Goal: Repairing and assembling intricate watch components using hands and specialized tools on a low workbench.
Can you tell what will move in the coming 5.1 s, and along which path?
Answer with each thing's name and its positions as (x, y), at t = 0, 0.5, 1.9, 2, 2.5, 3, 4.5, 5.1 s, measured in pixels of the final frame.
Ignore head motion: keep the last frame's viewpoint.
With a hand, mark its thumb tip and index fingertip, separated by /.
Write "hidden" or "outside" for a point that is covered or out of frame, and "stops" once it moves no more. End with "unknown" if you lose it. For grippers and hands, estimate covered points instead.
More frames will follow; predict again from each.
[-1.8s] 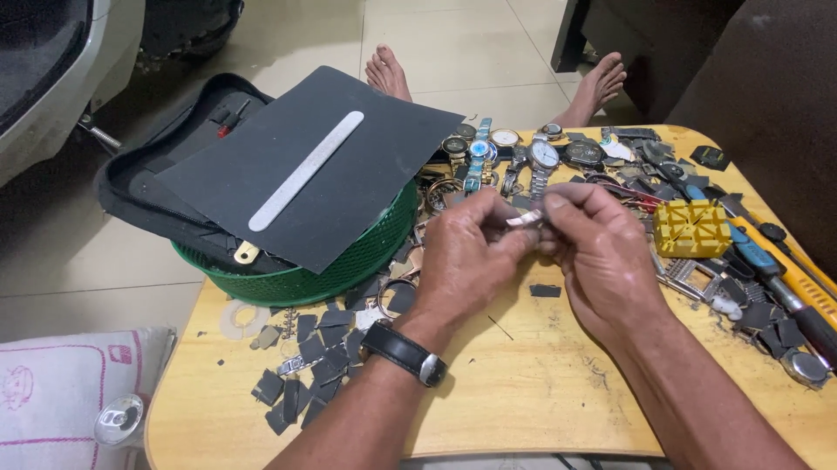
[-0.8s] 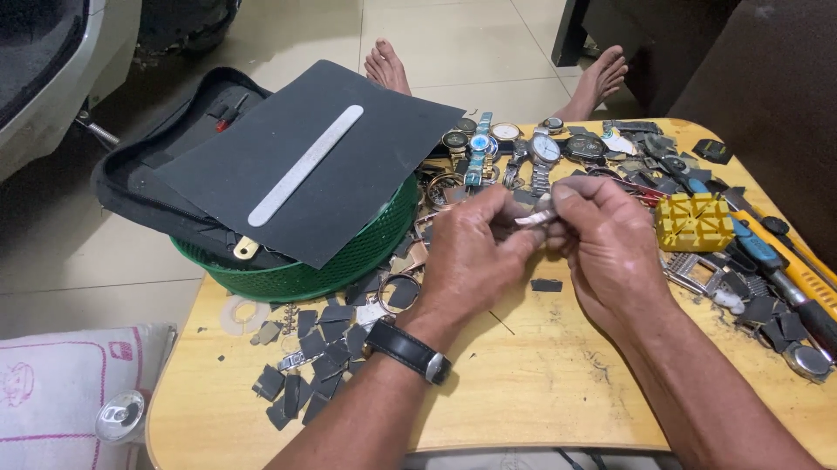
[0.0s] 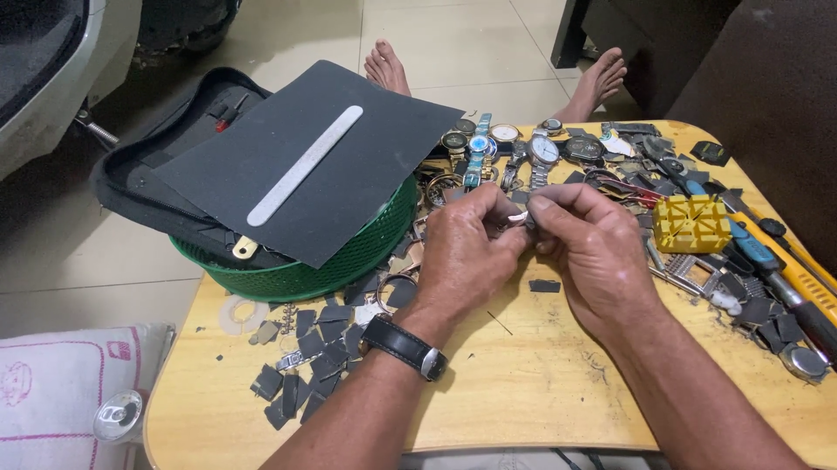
right hand: (537, 198)/(535, 191) (527, 203)/(528, 198) (521, 202)/(523, 199) (518, 203)/(518, 197) (513, 209)/(514, 210) (540, 190)/(533, 202) (535, 208)/(544, 196) (531, 211)/(529, 199)

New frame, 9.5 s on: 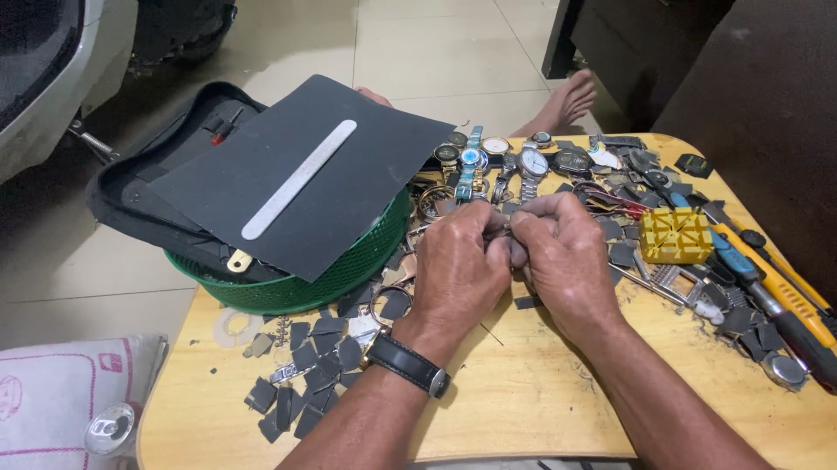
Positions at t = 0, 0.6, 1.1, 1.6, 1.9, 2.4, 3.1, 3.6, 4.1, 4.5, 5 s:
left hand: (496, 243)/(503, 235) (499, 242)/(503, 233) (498, 244)/(502, 235) (496, 243)/(500, 236) (493, 243)/(503, 237) (495, 243)/(504, 235) (496, 244)/(504, 235) (497, 245)/(504, 237) (499, 241)/(501, 218) stops

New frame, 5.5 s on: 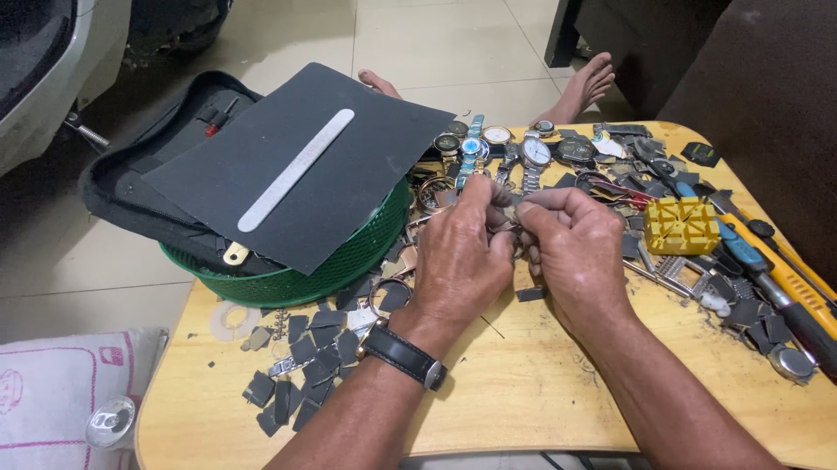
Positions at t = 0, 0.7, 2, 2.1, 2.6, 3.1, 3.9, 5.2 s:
small worn dark sandpaper scrap: hidden hidden hidden hidden hidden (523, 217) (590, 228) hidden
dark sandpaper piece with tan backing: hidden hidden hidden hidden hidden hidden (579, 214) (562, 214)
yellow plastic watch band holder: (681, 226) (681, 226) (681, 226) (681, 226) (681, 226) (681, 226) (681, 226) (702, 215)
left hand: (499, 234)/(506, 203) (496, 231)/(505, 202) (497, 233)/(502, 202) (497, 234)/(503, 201) (501, 238)/(510, 207) (507, 241)/(512, 221) (502, 226)/(501, 217) (511, 226)/(504, 218)
right hand: (530, 210)/(528, 203) (524, 213)/(524, 206) (516, 216)/(513, 209) (520, 217)/(514, 207) (533, 212)/(524, 202) (536, 221)/(536, 211) (595, 228)/(593, 219) (569, 211)/(573, 199)

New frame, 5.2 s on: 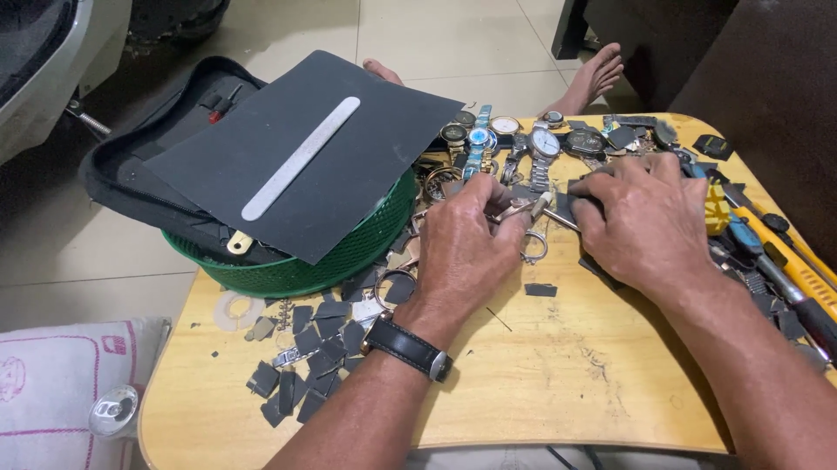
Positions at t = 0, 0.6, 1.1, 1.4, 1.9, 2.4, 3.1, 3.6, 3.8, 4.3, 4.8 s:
dark sandpaper piece with tan backing: (569, 208) (571, 213) (596, 199) (557, 202) (584, 207) (562, 205) (557, 218) (556, 223) (550, 224) (545, 223) (543, 223)
yellow plastic watch band holder: (714, 209) (702, 209) (707, 214) (688, 217) (701, 210) (690, 216) stops
left hand: (518, 219)/(511, 211) (535, 223)/(545, 203) (528, 208)/(528, 227) (529, 212)/(534, 223) (529, 219)/(537, 192) (545, 224)/(549, 223) (538, 238)/(540, 236) (536, 238)/(535, 238) (526, 242)/(531, 239) (524, 240)/(529, 240) (525, 235)/(528, 238)
right hand: (577, 205)/(581, 193) (604, 209)/(598, 188) (611, 211)/(619, 191) (559, 231)/(564, 195) (596, 215)/(606, 186) (570, 227)/(562, 187) (569, 223)/(573, 197) (566, 227)/(567, 204) (559, 228)/(557, 205) (555, 229)/(552, 208) (552, 226)/(549, 201)

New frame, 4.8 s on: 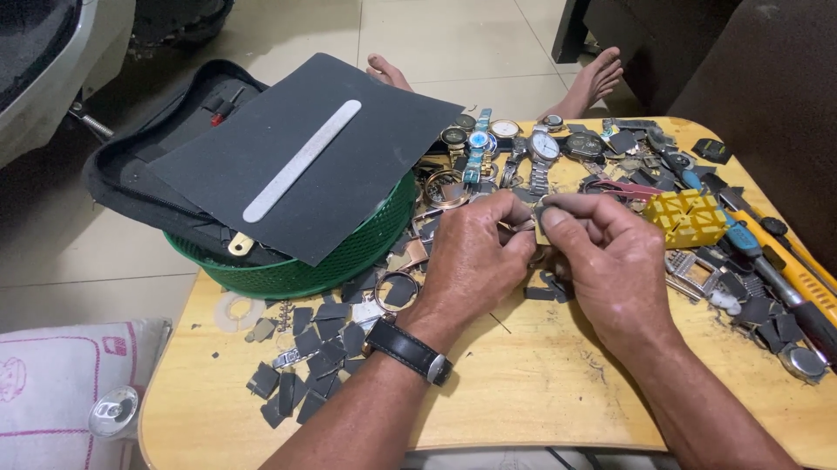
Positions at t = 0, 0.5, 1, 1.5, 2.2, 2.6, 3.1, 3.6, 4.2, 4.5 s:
dark sandpaper piece with tan backing: (541, 225) (545, 222) (559, 213) (543, 223) (545, 223) stops
right hand: (551, 227)/(548, 202) (554, 223)/(555, 200) (567, 213)/(572, 192) (554, 221)/(556, 199) (556, 222)/(555, 204) (559, 224)/(562, 209) (559, 228)/(559, 210) stops

